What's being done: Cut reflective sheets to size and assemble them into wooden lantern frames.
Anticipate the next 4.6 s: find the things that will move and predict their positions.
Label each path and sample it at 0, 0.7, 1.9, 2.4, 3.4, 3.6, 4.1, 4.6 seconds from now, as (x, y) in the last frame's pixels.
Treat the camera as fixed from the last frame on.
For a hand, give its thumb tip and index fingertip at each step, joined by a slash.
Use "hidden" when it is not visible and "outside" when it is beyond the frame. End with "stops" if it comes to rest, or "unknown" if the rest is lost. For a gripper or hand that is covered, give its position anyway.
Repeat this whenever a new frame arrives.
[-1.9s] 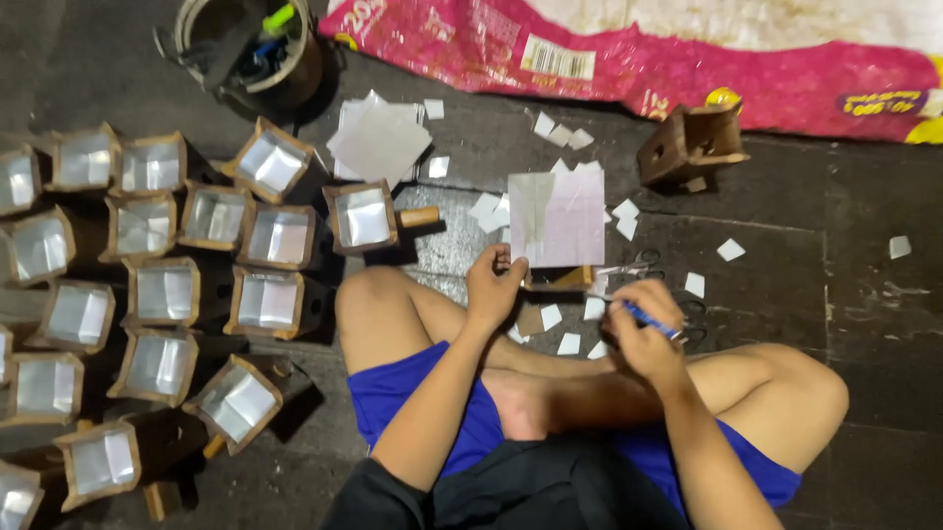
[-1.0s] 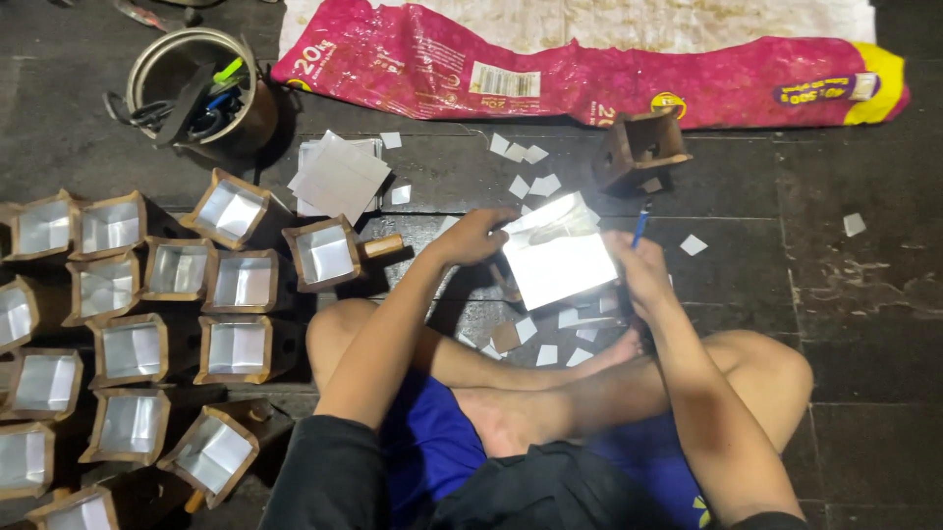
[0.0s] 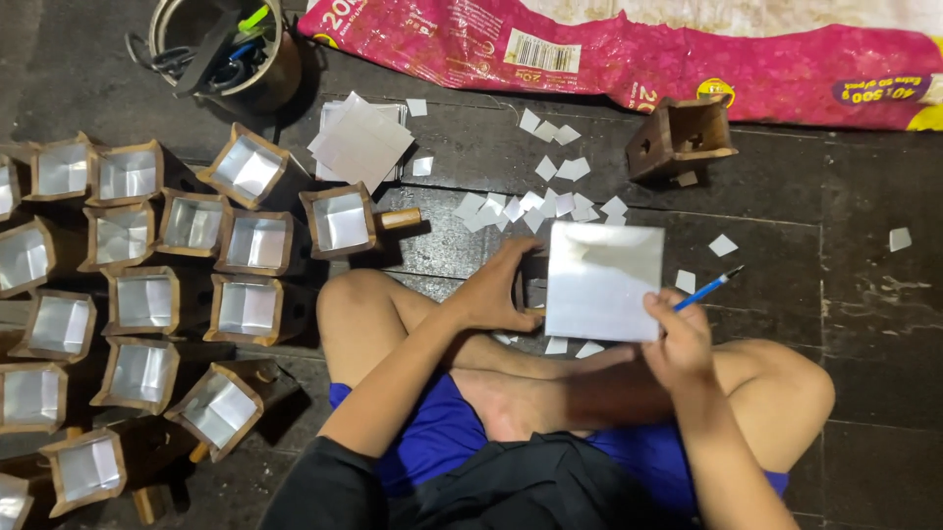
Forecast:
square reflective sheet with grid lines: (604, 281) (609, 290) (532, 314) stops
blue pen: (704, 291) (703, 309) (608, 298) (677, 255) (610, 269) stops
wooden lantern frame: (533, 283) (494, 223) (532, 250) stops
left hand: (536, 326)/(542, 242) (494, 259)/(472, 207) (496, 285)/(489, 265) (500, 272)/(490, 258) stops
right hand: (646, 295)/(645, 298) (652, 313)/(648, 313) (569, 321)/(570, 326) (659, 237)/(636, 242) (573, 262)/(580, 263) stops

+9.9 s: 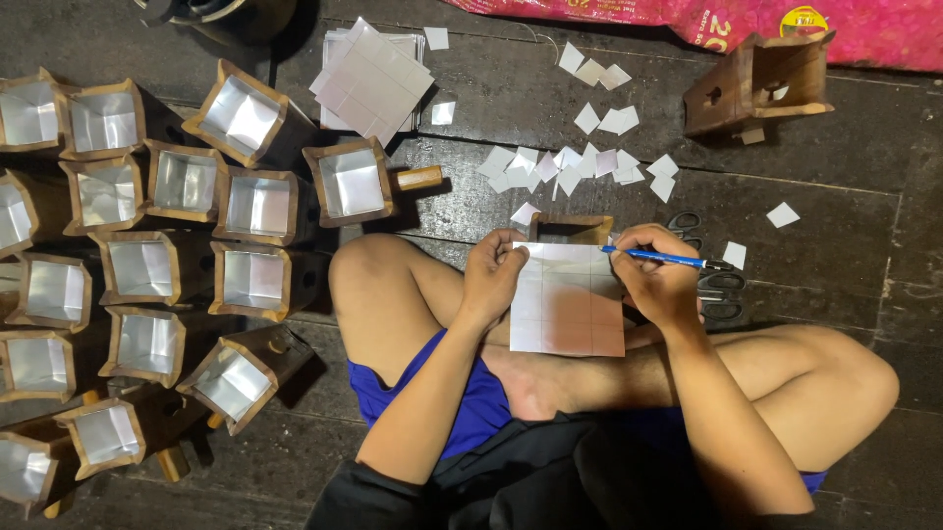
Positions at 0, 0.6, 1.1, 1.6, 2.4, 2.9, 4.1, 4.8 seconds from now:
blue pen: (659, 256) (661, 254) (664, 256) (663, 255) (666, 252) (594, 259) (589, 255) (596, 249)
right hand: (615, 252)/(620, 248) (616, 250)/(621, 247) (619, 251)/(627, 249) (617, 251)/(625, 250) (620, 247)/(626, 242) (555, 255)/(555, 253) (552, 257)/(551, 250) (556, 247)/(560, 240)

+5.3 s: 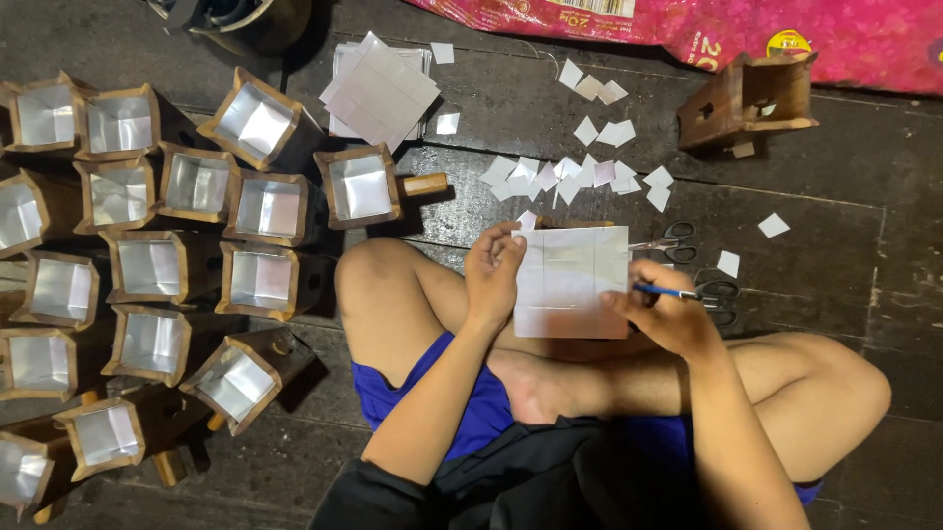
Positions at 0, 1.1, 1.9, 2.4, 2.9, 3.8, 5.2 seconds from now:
square reflective sheet with grid lines: (570, 283) (581, 216) stops
blue pen: (660, 291) (663, 261) (679, 317) (666, 309) stops
left hand: (517, 238)/(516, 225) (534, 252)/(527, 234) stops
right hand: (604, 297)/(622, 294) (607, 256)/(614, 226) (637, 280)/(651, 284) (619, 280)/(630, 285) stops

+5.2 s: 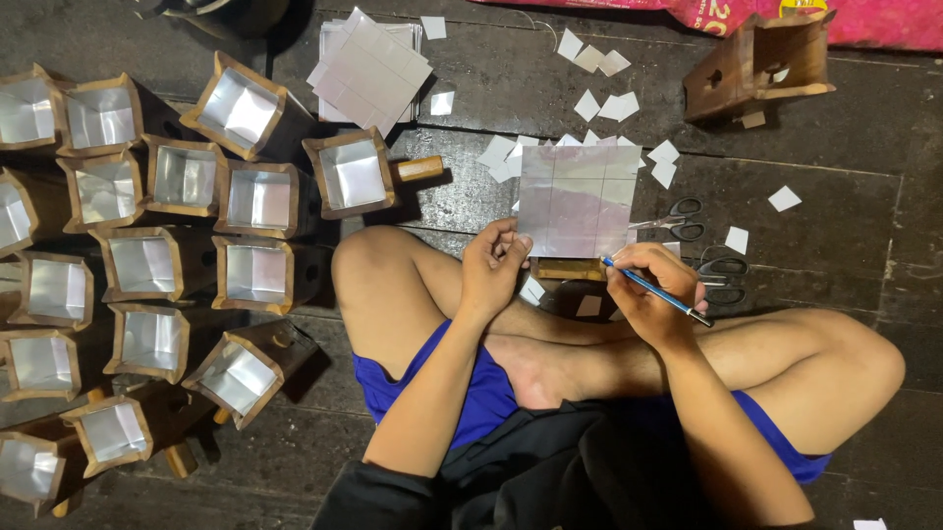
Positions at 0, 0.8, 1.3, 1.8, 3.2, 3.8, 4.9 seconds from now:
square reflective sheet with grid lines: (576, 202) (576, 202) (575, 201) (575, 201) (575, 198) (574, 199) (583, 166)
blue pen: (656, 291) (655, 291) (655, 290) (659, 288) (572, 285) (571, 285) hidden
left hand: (525, 239)/(521, 223) (529, 243)/(520, 224) (528, 243)/(519, 224) (528, 242)/(520, 224) (528, 242)/(521, 225) (528, 242)/(521, 227) (600, 259)/(586, 223)
right hand: (608, 265)/(620, 272) (612, 265)/(619, 272) (609, 265)/(617, 272) (615, 263)/(619, 269) (539, 264)/(548, 267) (540, 261)/(547, 265) (640, 227)/(654, 185)

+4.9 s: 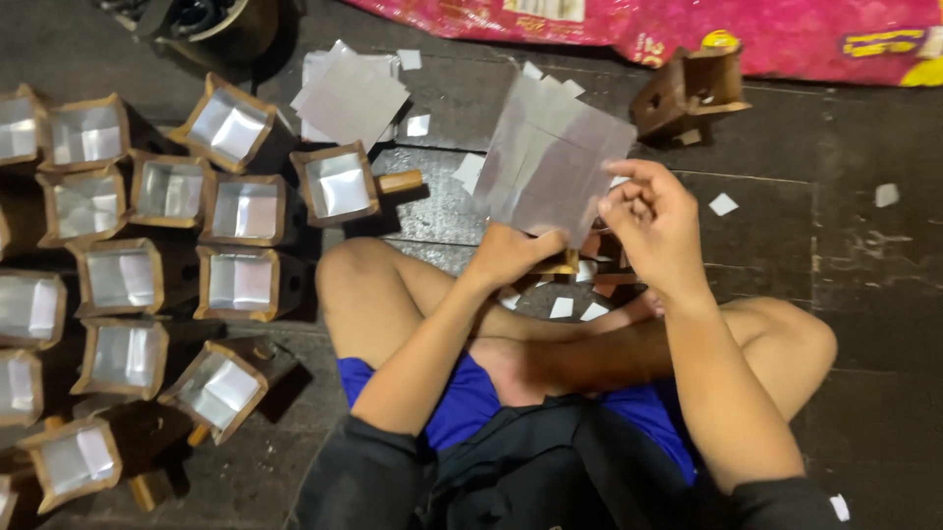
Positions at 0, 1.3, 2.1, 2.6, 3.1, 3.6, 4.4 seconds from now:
square reflective sheet with grid lines: (553, 159) (440, 140) (547, 110) (597, 129) (628, 170) (641, 175) (655, 172)
large black-handled scissors: (619, 280) (647, 281) (649, 249) (664, 297) (649, 321) (652, 311) (653, 312)
left hand: (572, 237)/(558, 210) (463, 167)/(445, 151) (540, 167)/(570, 191) (590, 204)/(590, 217) (622, 234)/(615, 247) (634, 249)/(622, 296) (632, 250)/(635, 251)
right hand: (604, 203)/(612, 167) (671, 292)/(674, 275) (655, 266)/(667, 255) (660, 294)/(656, 271) (635, 344)/(621, 315) (646, 359)/(619, 314) (628, 354)/(629, 343)

